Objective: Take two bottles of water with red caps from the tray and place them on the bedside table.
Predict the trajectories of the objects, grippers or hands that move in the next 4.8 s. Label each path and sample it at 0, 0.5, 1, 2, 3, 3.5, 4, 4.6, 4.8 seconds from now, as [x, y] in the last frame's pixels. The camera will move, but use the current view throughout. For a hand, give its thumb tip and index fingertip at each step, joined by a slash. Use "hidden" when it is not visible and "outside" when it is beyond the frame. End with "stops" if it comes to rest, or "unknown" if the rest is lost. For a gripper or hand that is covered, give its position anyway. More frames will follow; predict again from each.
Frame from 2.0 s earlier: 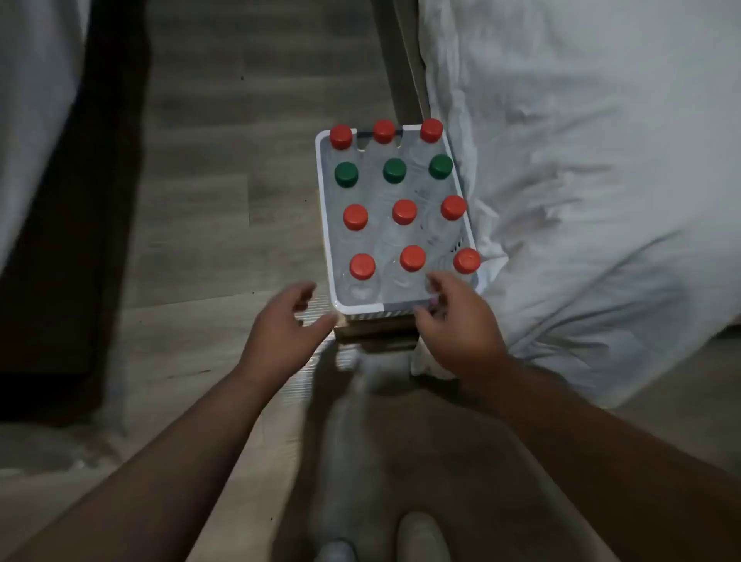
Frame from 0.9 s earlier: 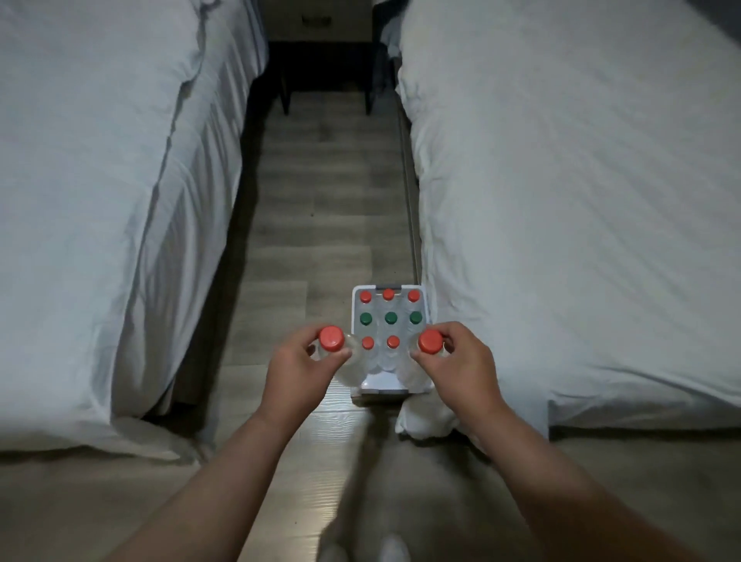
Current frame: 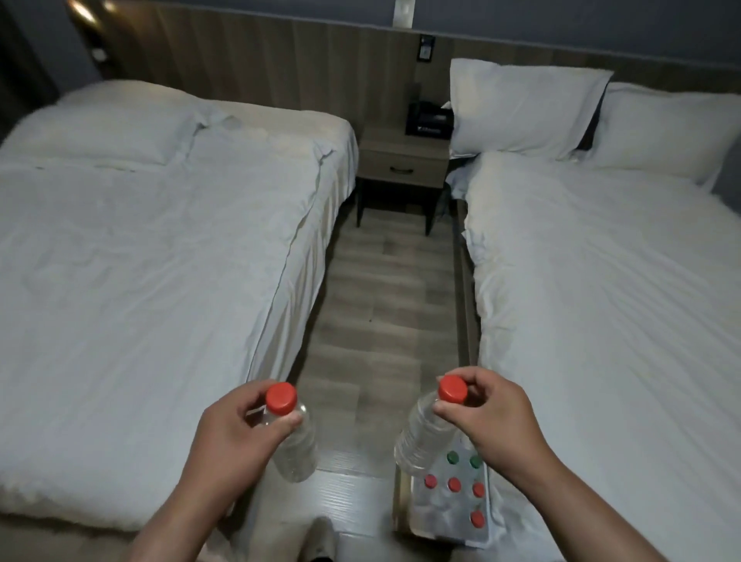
clear water bottle with red cap: [291, 437] [317, 259] [353, 168] [363, 93] [374, 65] [378, 87] [380, 95] stops
clear water bottle with red cap: [426, 431] [406, 268] [420, 168] [406, 97] [405, 75] [395, 87] [393, 94] [393, 103] [390, 102]
left hand: [296, 420]/[292, 397] [322, 248]/[319, 229] [352, 160]/[353, 150] [366, 95]/[368, 80] [376, 64]/[375, 64] [378, 90]/[379, 82] [382, 90]/[380, 90] [380, 107]/[379, 97] [379, 104]/[376, 97]
right hand: [434, 412]/[441, 387] [411, 256]/[418, 241] [421, 166]/[427, 154] [409, 98]/[412, 90] [406, 80]/[408, 74] [394, 90]/[396, 84] [391, 90]/[393, 86] [388, 109]/[394, 103] [386, 108]/[392, 103]

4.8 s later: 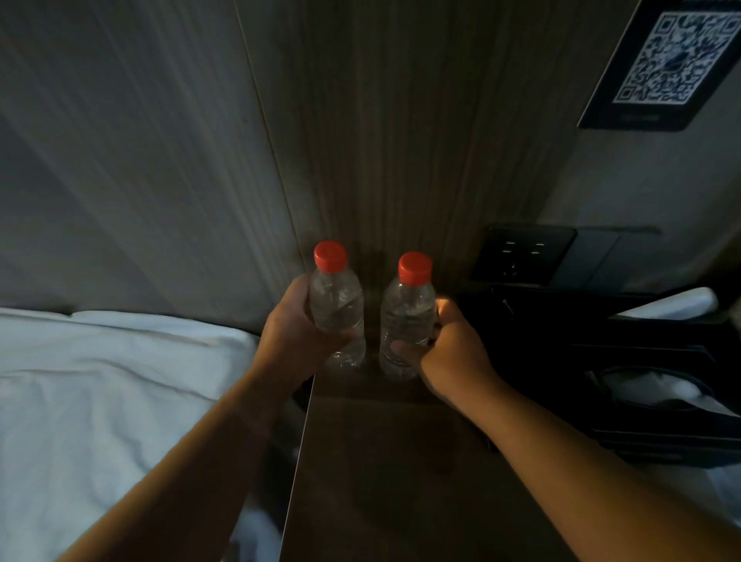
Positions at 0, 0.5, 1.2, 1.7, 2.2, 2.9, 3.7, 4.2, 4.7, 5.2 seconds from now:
clear water bottle with red cap: [408, 319] [385, 301] [386, 305] [386, 305] [386, 305] hidden hidden hidden hidden hidden
left hand: [356, 331]/[337, 289] [354, 325]/[332, 292] [291, 493]/[290, 503] outside outside unknown
right hand: [388, 343]/[414, 303] [377, 332]/[399, 291] [479, 536]/[473, 496] unknown

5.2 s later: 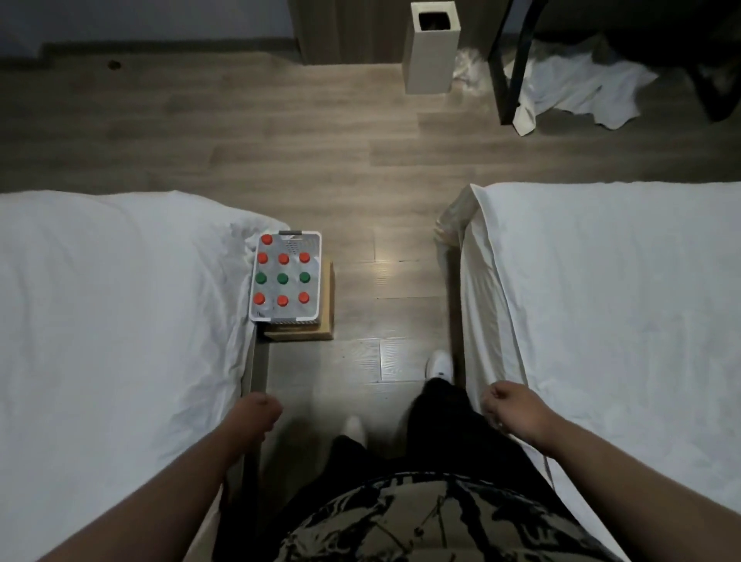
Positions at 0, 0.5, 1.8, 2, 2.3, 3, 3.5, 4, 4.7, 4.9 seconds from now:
left hand: [273, 410]/[279, 416] [337, 327]/[338, 326] unknown
right hand: [486, 404]/[494, 415] [545, 276]/[549, 278] [391, 25]/[398, 27] outside/[358, 1] [295, 6]/[297, 9] [226, 28]/[226, 25] [177, 98]/[183, 101] [254, 203]/[253, 216] [277, 237]/[272, 243] [277, 238]/[273, 243]

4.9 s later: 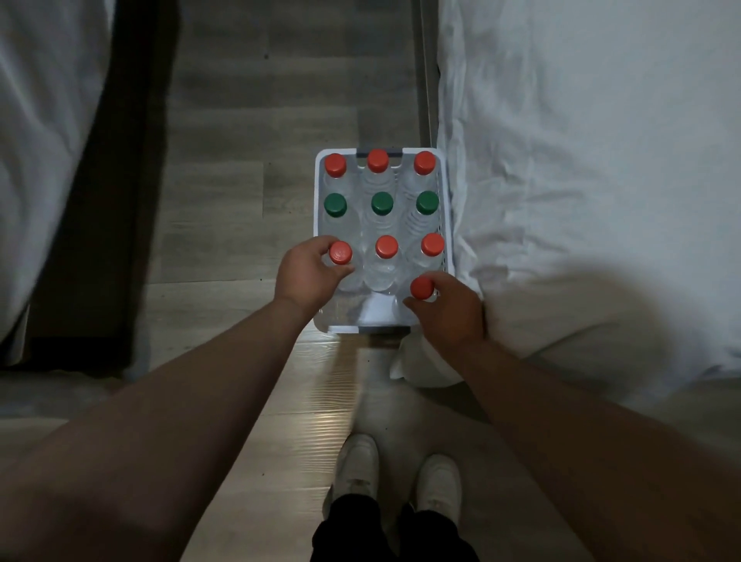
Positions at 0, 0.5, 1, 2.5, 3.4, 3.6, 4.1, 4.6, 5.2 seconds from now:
clear water bottle with red cap: [344, 270] [318, 283] hidden hidden hidden hidden hidden outside outside
clear water bottle with red cap: [416, 301] [445, 307] hidden hidden hidden hidden hidden outside outside
left hand: [355, 269]/[348, 251] [315, 257]/[301, 230] unknown
right hand: [407, 298]/[415, 286] [443, 304]/[455, 288] unknown

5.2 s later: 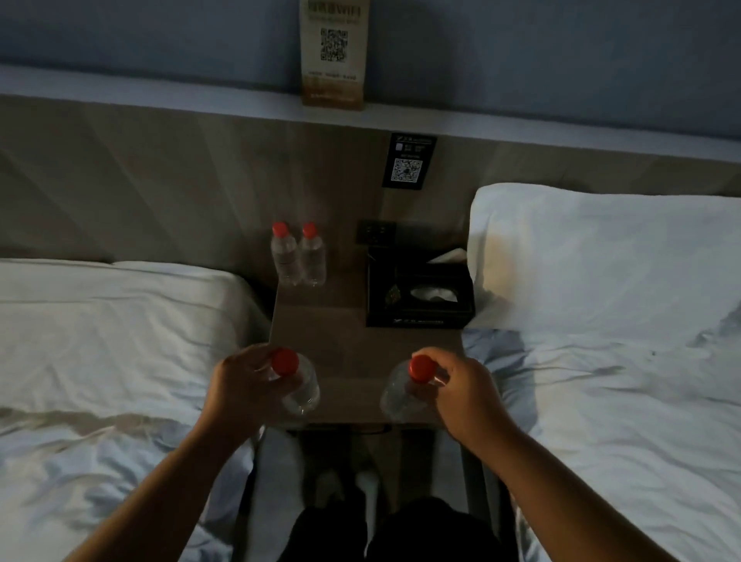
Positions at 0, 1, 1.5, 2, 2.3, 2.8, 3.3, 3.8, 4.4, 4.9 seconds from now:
clear water bottle with red cap: [295, 384] [289, 273] [286, 273] [285, 275] [285, 273] [285, 276] [285, 276] [285, 276] [285, 276] hidden
clear water bottle with red cap: [406, 390] [341, 271] [342, 268] [340, 254] [339, 253] [339, 258] [339, 258] [339, 258] [339, 258] hidden
left hand: [311, 381]/[303, 360] [294, 266]/[289, 257] [299, 276]/[289, 246] [301, 275]/[279, 245] [300, 274]/[286, 244] [283, 292]/[264, 279] [299, 340]/[302, 335] [285, 380]/[289, 383] [312, 438]/[314, 438] [384, 530]/[372, 532]
right hand: [418, 391]/[405, 364] [334, 261]/[341, 252] [330, 265]/[340, 251] [327, 256]/[346, 240] [325, 254]/[345, 238] [358, 280]/[360, 277] [407, 333]/[405, 332] [412, 418]/[417, 426] outside outside

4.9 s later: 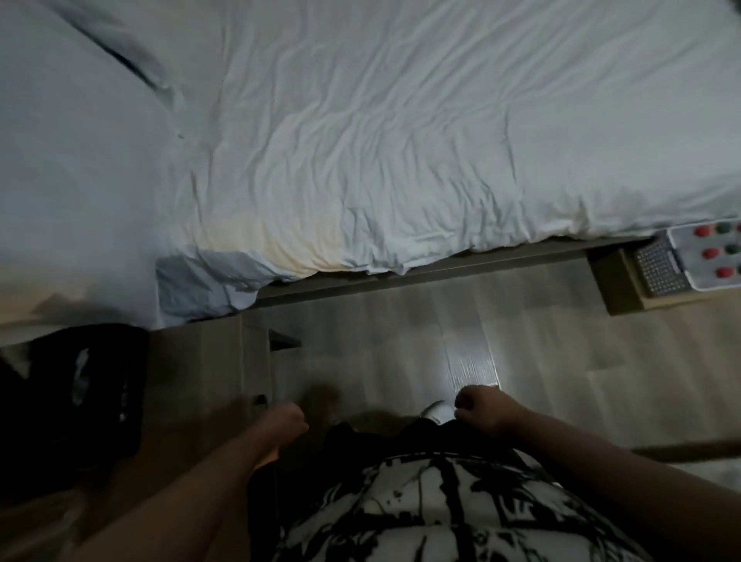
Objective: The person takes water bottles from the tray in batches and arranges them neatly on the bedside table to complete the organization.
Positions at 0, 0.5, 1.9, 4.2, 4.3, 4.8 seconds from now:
left hand: [302, 428]/[303, 441] [389, 322]/[388, 323] [688, 239]/[701, 239] outside outside outside
right hand: [457, 410]/[457, 406] [621, 424]/[619, 434] outside outside outside outside

